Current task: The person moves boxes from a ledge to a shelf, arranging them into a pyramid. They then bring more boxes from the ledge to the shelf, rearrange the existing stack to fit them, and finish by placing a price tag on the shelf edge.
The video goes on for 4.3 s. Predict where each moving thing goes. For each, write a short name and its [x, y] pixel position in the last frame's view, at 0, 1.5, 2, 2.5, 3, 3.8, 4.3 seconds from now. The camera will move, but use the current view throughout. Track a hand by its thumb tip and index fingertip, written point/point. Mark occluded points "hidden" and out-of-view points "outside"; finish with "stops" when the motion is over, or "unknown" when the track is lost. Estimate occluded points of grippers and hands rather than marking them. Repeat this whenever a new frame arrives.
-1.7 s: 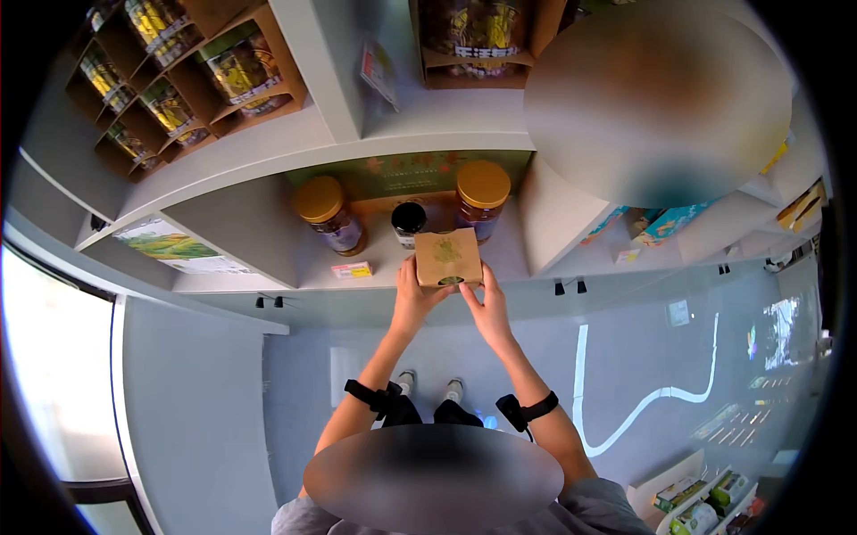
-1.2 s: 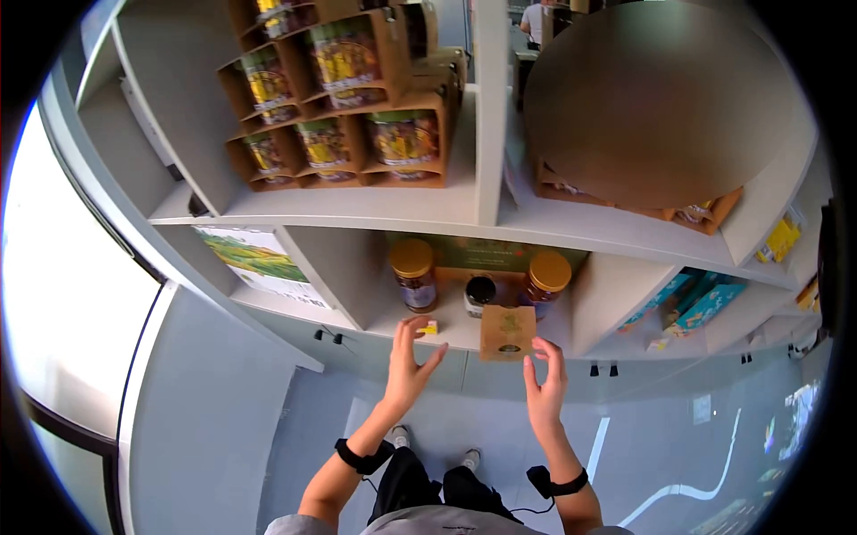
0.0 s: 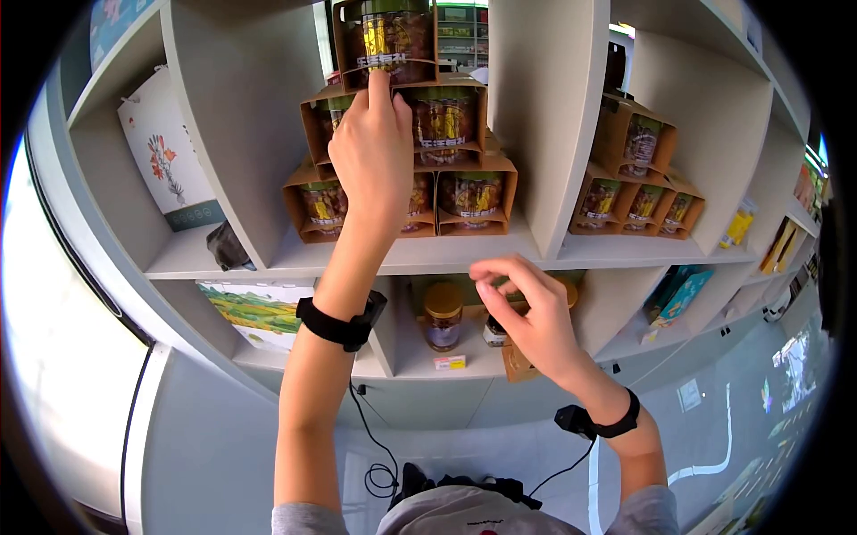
stack of three kraft jar boxes: [391, 91] [335, 99] [236, 185] [194, 211] [195, 208] [221, 199] [267, 178]
kraft box with green-lidded jar: hidden [477, 128] [460, 125] [470, 127] [474, 116] [416, 80] [733, 157]
left hand: [396, 97]/[384, 90] [313, 108]/[309, 106] [181, 221]/[163, 206] [149, 260]/[127, 248] [150, 253]/[128, 245] [163, 249]/[143, 241] [191, 247]/[165, 234]
right hand: [481, 289]/[481, 273] [505, 181]/[502, 178] [407, 125]/[444, 111] [429, 143]/[454, 126] [434, 96]/[459, 86] [387, 33]/[438, 34] [756, 130]/[779, 127]

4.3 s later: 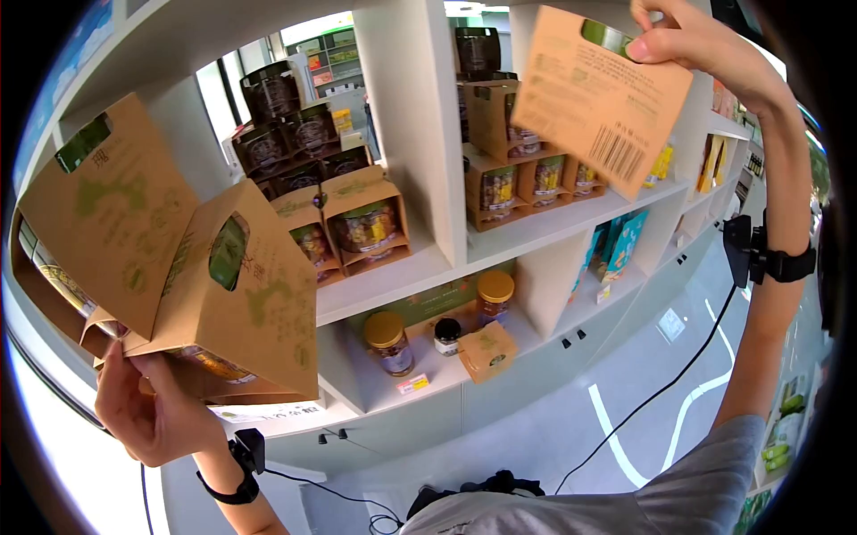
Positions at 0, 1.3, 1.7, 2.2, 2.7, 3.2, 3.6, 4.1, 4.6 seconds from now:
stack of three kraft jar boxes: [174, 274] [195, 267] [149, 312] [124, 344] [120, 363] [120, 358] [130, 348] [140, 333] [151, 324]
kraft box with green-lidded jar: [599, 100] [575, 114] stops
kraft box with green-lidded jar: hidden hidden [246, 197] [246, 197] [253, 201] [288, 186] [314, 177] [311, 177] [296, 186]
left hand: [129, 353]/[108, 347] [146, 362]/[124, 353] [118, 386]/[103, 383] [114, 411]/[99, 416] [120, 421]/[101, 431] [119, 415]/[102, 429] [128, 413]/[109, 419] [133, 400]/[112, 407] [145, 394]/[121, 398]
right hand: [623, 61]/[654, 46] [567, 42]/[592, 48] [242, 173]/[306, 173] [217, 205]/[236, 177] [223, 228]/[236, 204] [258, 208]/[272, 185] [274, 200]/[287, 177] [270, 204]/[287, 176] [244, 195]/[274, 160]

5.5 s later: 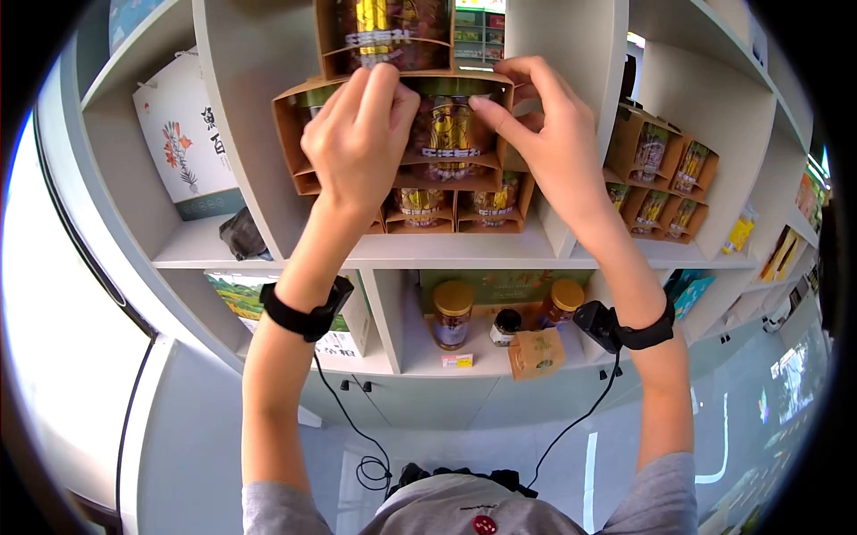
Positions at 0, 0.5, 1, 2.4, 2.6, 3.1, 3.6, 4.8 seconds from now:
stack of three kraft jar boxes: [395, 87] [420, 81] [422, 90] [419, 97] [421, 96] [419, 95] [418, 90] [519, 97]
left hand: [395, 87]/[389, 96] [426, 86]/[420, 92] [425, 98]/[420, 89] [383, 175]/[339, 138] [383, 173]/[338, 138] [387, 170]/[335, 137] [381, 168]/[336, 132] [638, 284]/[645, 266]
right hand: [475, 103]/[502, 78] [484, 97]/[504, 76] [485, 113]/[502, 85] [458, 172]/[507, 113] [460, 170]/[509, 114] [458, 169]/[507, 118] [462, 168]/[513, 114] [683, 309]/[686, 305]

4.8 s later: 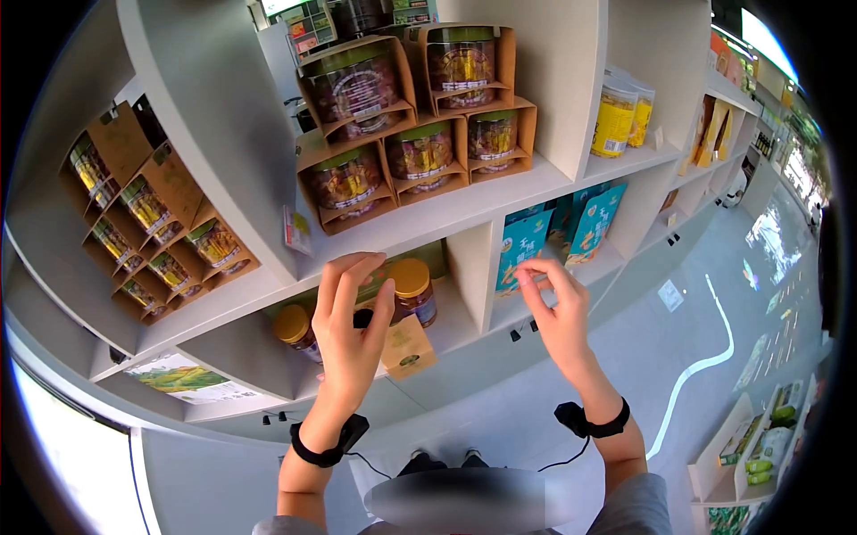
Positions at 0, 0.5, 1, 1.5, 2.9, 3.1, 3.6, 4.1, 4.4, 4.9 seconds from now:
kraft box with green-lidded jar: [356, 91] [356, 91] [353, 93] [256, 84] [355, 97] [360, 103] [367, 92] [370, 91] [373, 87] [364, 81]
left hand: [385, 285]/[379, 260] [408, 230]/[398, 197] [310, 104]/[297, 126] [228, 171]/[236, 173] [320, 125]/[306, 142] [320, 135]/[308, 149] [328, 124]/[316, 129] [338, 121]/[323, 127] [359, 116]/[350, 111] [409, 110]/[410, 97]
right hand: [519, 276]/[524, 268] [535, 131]/[532, 132] [548, 161]/[544, 163] [557, 201]/[555, 200] [389, 79]/[419, 91] [408, 122]/[441, 128] [414, 118]/[437, 129] [416, 116]/[437, 129] [510, 73]/[522, 81] [510, 77]/[519, 86]

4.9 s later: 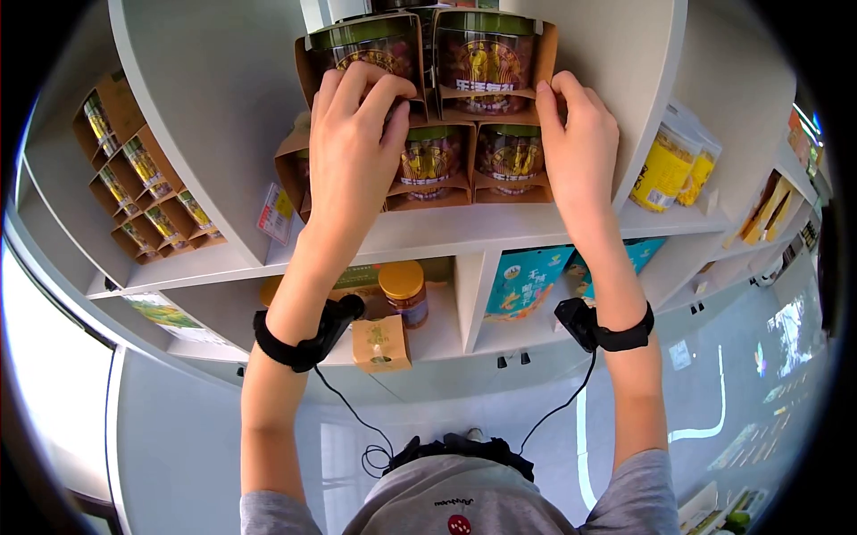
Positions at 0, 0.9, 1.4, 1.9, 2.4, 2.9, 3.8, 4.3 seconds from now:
kraft box with green-lidded jar: [380, 344] [380, 344] [380, 344] [380, 344] [380, 344] [382, 342] [337, 377] [316, 388]
right hand: [543, 86]/[553, 100] [533, 88]/[542, 100] [530, 90]/[543, 106] [445, 297]/[445, 287] [386, 355]/[398, 341] [415, 331]/[414, 338] [377, 364]/[383, 364] [352, 377]/[348, 348]

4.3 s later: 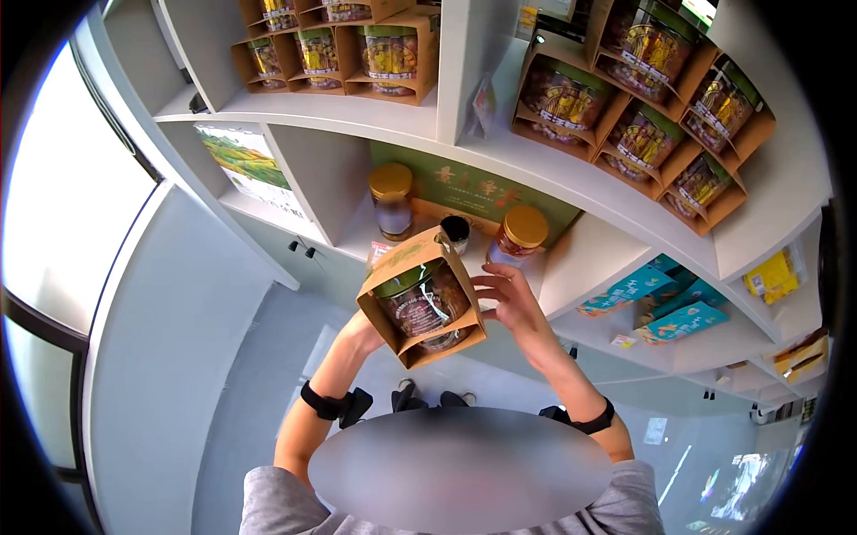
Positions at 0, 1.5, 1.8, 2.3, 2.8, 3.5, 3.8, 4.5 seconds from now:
kraft box with green-lidded jar: [422, 298] [509, 348] [508, 344] [502, 346] [489, 277] [458, 327] [499, 328] hidden
left hand: [394, 278]/[417, 270] [503, 343]/[497, 278] [501, 329]/[489, 269] [493, 346]/[481, 255] [507, 373]/[416, 264] [346, 317]/[414, 282] [393, 279]/[440, 234] unknown
right hand: [492, 304]/[483, 271] [498, 408]/[562, 326] [495, 399]/[573, 325] [488, 389]/[560, 323] [472, 358]/[567, 296] [527, 313]/[542, 318] [608, 322]/[621, 335] unknown

